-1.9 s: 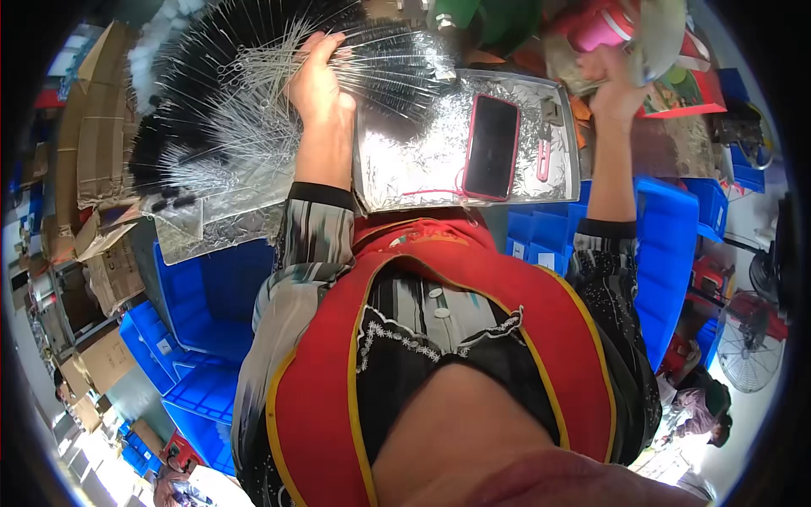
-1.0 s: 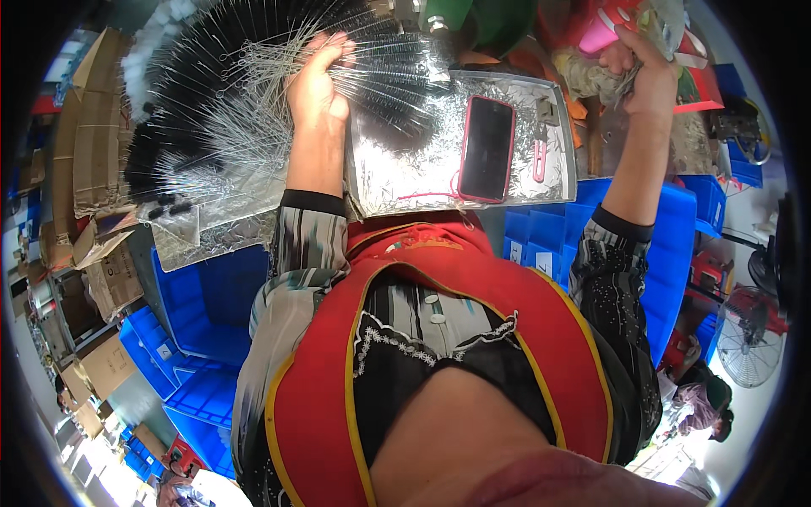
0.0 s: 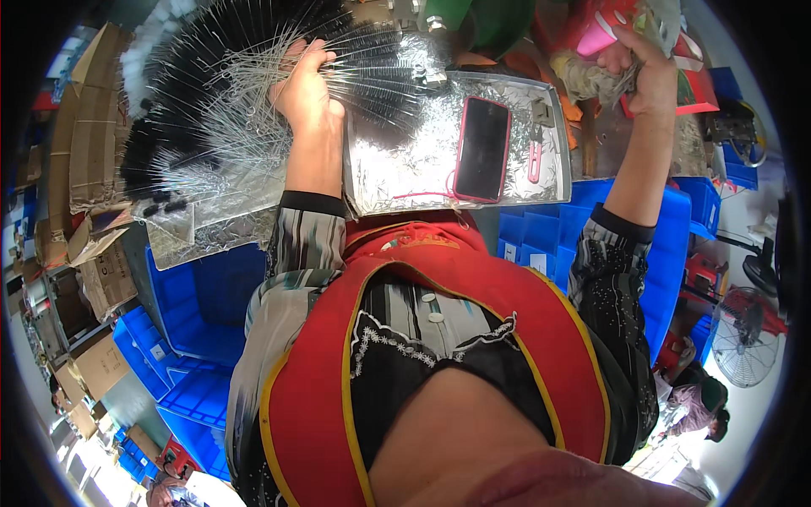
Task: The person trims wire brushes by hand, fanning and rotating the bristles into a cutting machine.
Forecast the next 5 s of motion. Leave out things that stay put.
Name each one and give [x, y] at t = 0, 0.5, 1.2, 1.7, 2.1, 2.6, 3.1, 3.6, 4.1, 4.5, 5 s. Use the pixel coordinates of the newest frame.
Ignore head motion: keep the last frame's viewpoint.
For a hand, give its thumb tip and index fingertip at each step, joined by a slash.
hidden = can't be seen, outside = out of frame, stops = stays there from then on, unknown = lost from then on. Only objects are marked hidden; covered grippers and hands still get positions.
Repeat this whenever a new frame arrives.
wrapped cutting machine lever: [656, 33] [656, 33] [649, 43] [633, 50] [652, 36] [653, 35] [644, 47] [644, 47] [652, 36] stops
left hand: [327, 52]/[306, 41] [332, 49]/[309, 39] [332, 41]/[315, 32] [324, 39]/[314, 34] [319, 35]/[307, 32] [315, 34]/[304, 33] [343, 47]/[340, 43] [330, 52]/[329, 45] stops
right hand: [621, 28]/[626, 50] [622, 30]/[624, 44] [608, 40]/[614, 63] [584, 50]/[582, 62] [619, 33]/[619, 50] [618, 36]/[621, 58] [600, 50]/[599, 62] [600, 48]/[598, 60] [617, 31]/[624, 53] [610, 43]/[614, 59] [617, 37]/[623, 59]

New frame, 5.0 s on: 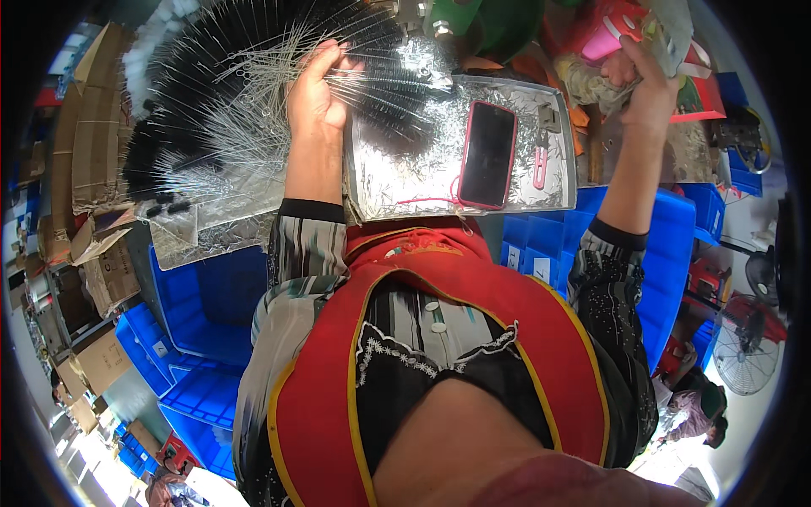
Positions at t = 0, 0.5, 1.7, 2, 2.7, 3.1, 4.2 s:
bunch of black-bristled wire brushes: [342, 72] [349, 69] [351, 63] [352, 63] [344, 63] [337, 66] [338, 57]
left hand: [336, 50]/[331, 44] [336, 40]/[331, 35] [338, 34]/[332, 32] [341, 34]/[334, 31] [360, 55]/[354, 44] [331, 46]/[325, 43] [325, 33]/[320, 33]

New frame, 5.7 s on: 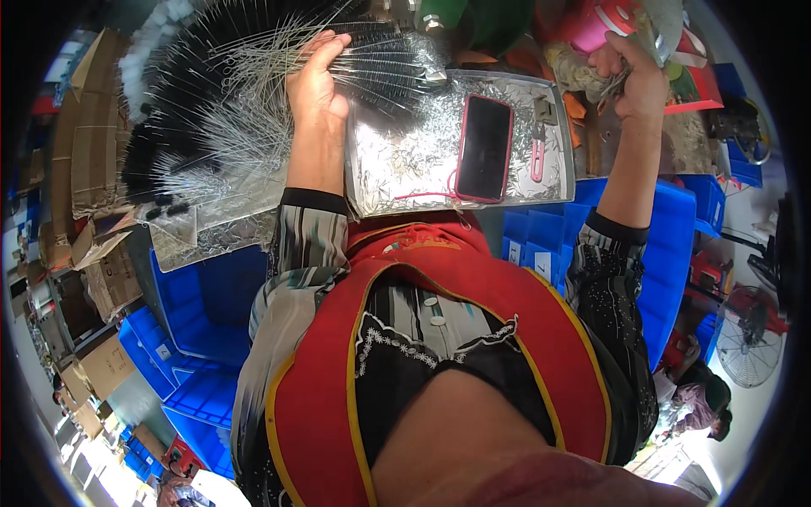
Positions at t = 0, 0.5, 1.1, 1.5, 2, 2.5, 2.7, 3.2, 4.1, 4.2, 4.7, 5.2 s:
wrapped cutting machine lever: [655, 35] [641, 47] [658, 33] [642, 42] [652, 38] [655, 40] [657, 42] [655, 35] [642, 40] [640, 42] [655, 34] [653, 41]
left hand: [343, 43]/[331, 33] [340, 42]/[329, 31] [335, 42]/[320, 34] [340, 35]/[331, 31] [338, 51]/[332, 39] [336, 53]/[328, 40] [340, 51]/[332, 39] [324, 41]/[318, 41] [327, 37]/[318, 35] [337, 37]/[327, 32] [327, 40]/[322, 33] [328, 44]/[320, 38]
right hand: [614, 35]/[620, 61] [589, 46]/[587, 54] [618, 31]/[625, 56] [596, 45]/[593, 55] [609, 36]/[615, 60] [614, 37]/[618, 60] [624, 38]/[623, 54] [612, 34]/[621, 56] [592, 43]/[589, 54] [588, 46]/[584, 57] [612, 33]/[620, 59] [604, 44]/[601, 56]

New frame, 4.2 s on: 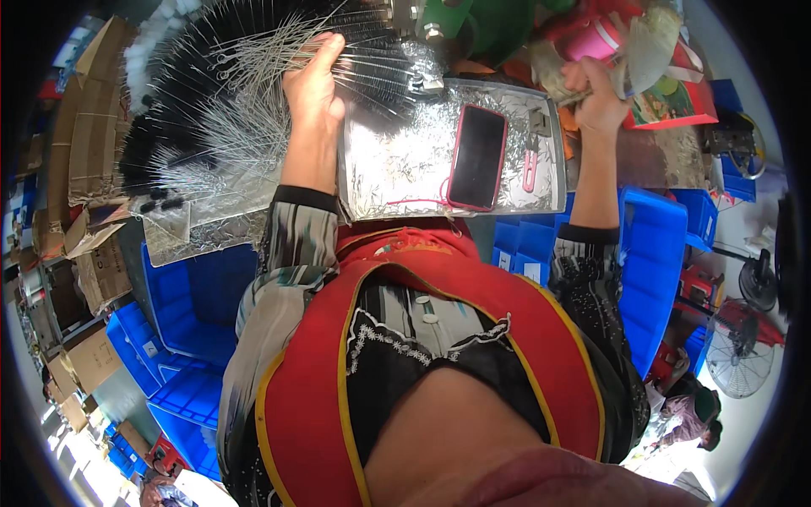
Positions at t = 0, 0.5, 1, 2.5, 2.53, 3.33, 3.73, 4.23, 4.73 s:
wrapped cutting machine lever: [639, 57] [654, 50] [651, 56] [652, 55] [647, 55] [640, 57] [656, 45] [661, 43] [650, 51]
left hand: [341, 40]/[332, 34] [331, 43]/[326, 35] [332, 46]/[325, 40] [326, 43]/[318, 40] [325, 44]/[317, 41] [326, 42]/[318, 39] [356, 41]/[349, 32] [360, 36]/[355, 23] [350, 39]/[339, 25]
right hand: [587, 60]/[583, 71] [611, 48]/[618, 73] [602, 58]/[599, 70] [599, 63]/[595, 72] [596, 62]/[592, 72] [592, 59]/[589, 70] [612, 47]/[618, 74] [619, 45]/[618, 62] [603, 57]/[603, 82]

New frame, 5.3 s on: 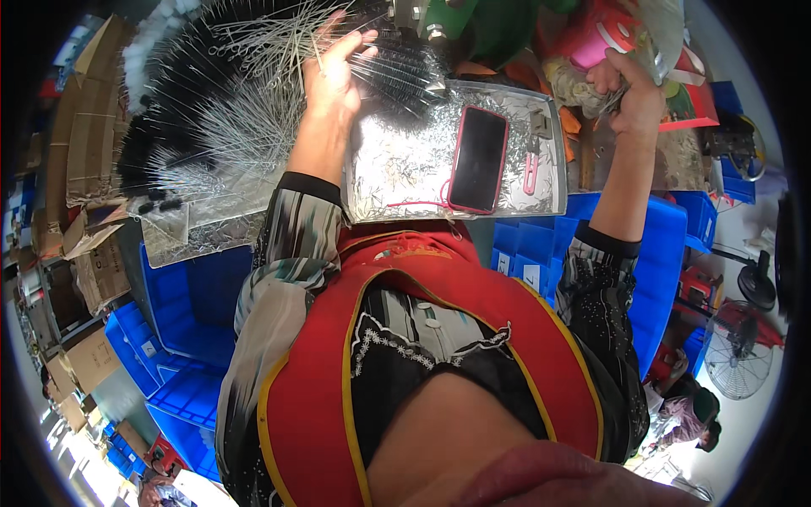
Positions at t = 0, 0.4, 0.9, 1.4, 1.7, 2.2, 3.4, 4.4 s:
bunch of black-bristled wire brushes: [342, 51] [343, 51] [341, 65] [341, 55] [343, 54] [338, 69] [339, 65] [329, 61]
left hand: [360, 34]/[349, 17] [360, 36]/[347, 20] [341, 44]/[325, 34] [350, 38]/[337, 29] [348, 38]/[337, 29] [328, 45]/[314, 38] [333, 43]/[319, 35] [320, 37]/[308, 34]

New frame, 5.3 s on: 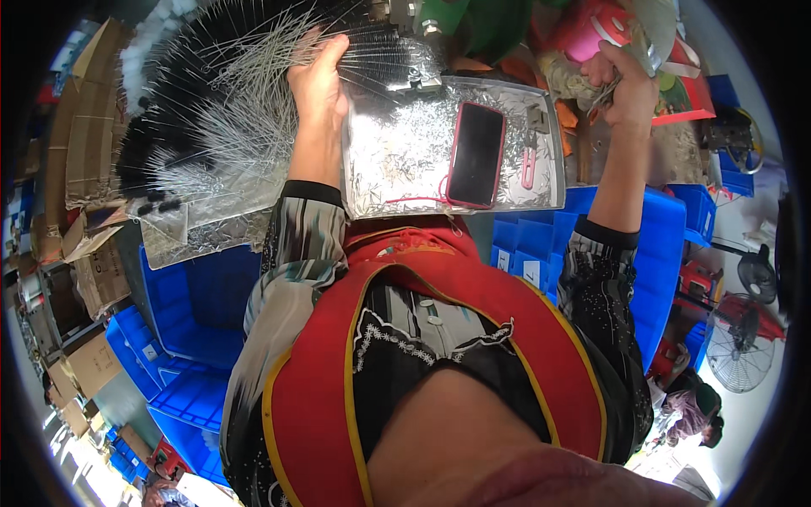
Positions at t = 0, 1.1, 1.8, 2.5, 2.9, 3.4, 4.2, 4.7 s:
bunch of black-bristled wire brushes: [327, 57] [330, 51] [321, 54] [315, 49] [311, 47] [307, 41] [309, 42] [318, 51]
left hand: [347, 40]/[325, 29] [344, 34]/[319, 26] [333, 31]/[315, 29] [334, 29]/[315, 26] [339, 25]/[317, 21] [332, 20]/[312, 20] [349, 35]/[331, 22] [346, 32]/[329, 26]

